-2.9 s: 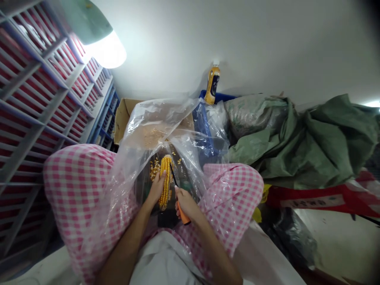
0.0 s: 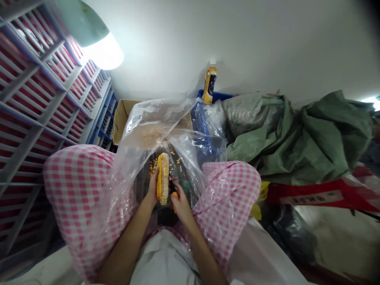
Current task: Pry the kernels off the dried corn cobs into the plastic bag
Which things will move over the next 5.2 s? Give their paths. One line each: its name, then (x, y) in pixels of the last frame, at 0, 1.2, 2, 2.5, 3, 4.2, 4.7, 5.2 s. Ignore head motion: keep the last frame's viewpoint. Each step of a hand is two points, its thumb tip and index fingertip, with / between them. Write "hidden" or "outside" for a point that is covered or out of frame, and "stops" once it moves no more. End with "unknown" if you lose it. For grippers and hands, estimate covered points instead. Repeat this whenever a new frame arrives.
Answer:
orange-handled prying tool: (173, 188) (167, 191) (167, 191) (166, 191) (167, 192) (166, 196) (178, 203) (179, 199)
right hand: (170, 195)/(172, 183) (197, 190)/(203, 203) (198, 190)/(203, 203) (199, 193)/(202, 202) (197, 192)/(202, 201) (165, 200)/(166, 195) (176, 212)/(177, 208) (181, 203)/(179, 206)

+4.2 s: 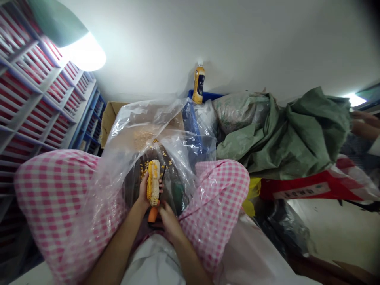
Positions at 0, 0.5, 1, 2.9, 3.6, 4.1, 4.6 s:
orange-handled prying tool: (156, 199) (168, 206) (169, 201) (171, 197) stops
left hand: (149, 173)/(159, 175) (147, 172)/(157, 175) (152, 173)/(161, 178) (160, 174)/(161, 178) (158, 173)/(159, 177) (159, 173)/(160, 177) (161, 176)/(158, 175)
right hand: (155, 204)/(157, 199) (166, 215)/(167, 211) (171, 206)/(169, 209) (172, 195)/(169, 206) (170, 190)/(164, 206) (172, 190)/(168, 203) (171, 192)/(167, 202)

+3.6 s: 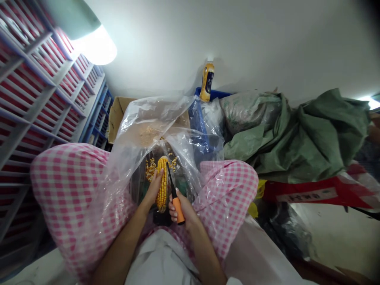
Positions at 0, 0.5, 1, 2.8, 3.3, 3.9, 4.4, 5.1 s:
dried yellow corn cob: (162, 184) (162, 184) (162, 184) (158, 177) (157, 177) (156, 177) (156, 178) (157, 181)
orange-handled prying tool: (174, 193) (175, 193) (176, 194) (174, 238) (174, 237) (172, 236) (169, 231) (167, 230)
left hand: (164, 169)/(164, 173) (165, 170)/(165, 173) (167, 172)/(164, 171) (151, 167)/(163, 169) (150, 167)/(161, 170) (149, 168)/(161, 173) (149, 169)/(161, 173) (151, 171)/(162, 176)
right hand: (176, 187)/(169, 202) (178, 187)/(173, 199) (176, 189)/(172, 199) (176, 243)/(172, 256) (176, 241)/(171, 254) (172, 238)/(166, 243) (170, 231)/(164, 241) (166, 224)/(160, 240)

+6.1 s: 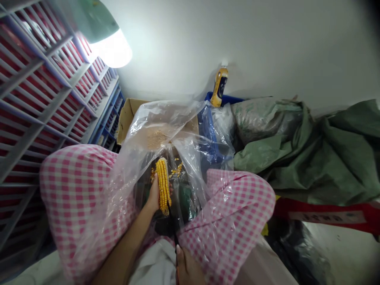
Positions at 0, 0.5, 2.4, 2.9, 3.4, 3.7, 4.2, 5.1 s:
orange-handled prying tool: (176, 241) (173, 233) (170, 229) (171, 223) (169, 221) (169, 219) (169, 212) (169, 215)
right hand: (180, 245)/(171, 255) (174, 236)/(166, 250) (172, 221)/(163, 239) (172, 218)/(166, 232) (173, 217)/(165, 229) (171, 217)/(163, 229) (170, 209)/(164, 223) (171, 213)/(165, 225)

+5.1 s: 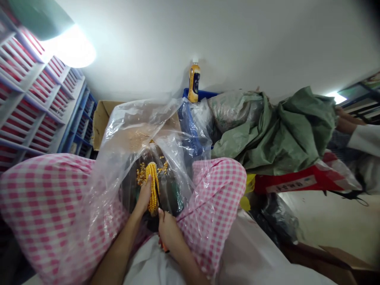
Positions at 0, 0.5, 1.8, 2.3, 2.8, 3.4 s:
orange-handled prying tool: (160, 211) (160, 208) hidden hidden (164, 207) (166, 206)

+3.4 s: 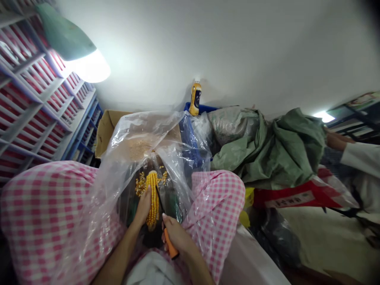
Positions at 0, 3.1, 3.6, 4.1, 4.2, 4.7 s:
orange-handled prying tool: (164, 219) (165, 208) (166, 206) (169, 204) (167, 203) (164, 208)
right hand: (165, 214)/(161, 226) (165, 204)/(161, 215) (167, 201)/(163, 213) (168, 196)/(167, 208) (167, 198)/(164, 212) (165, 202)/(158, 213)

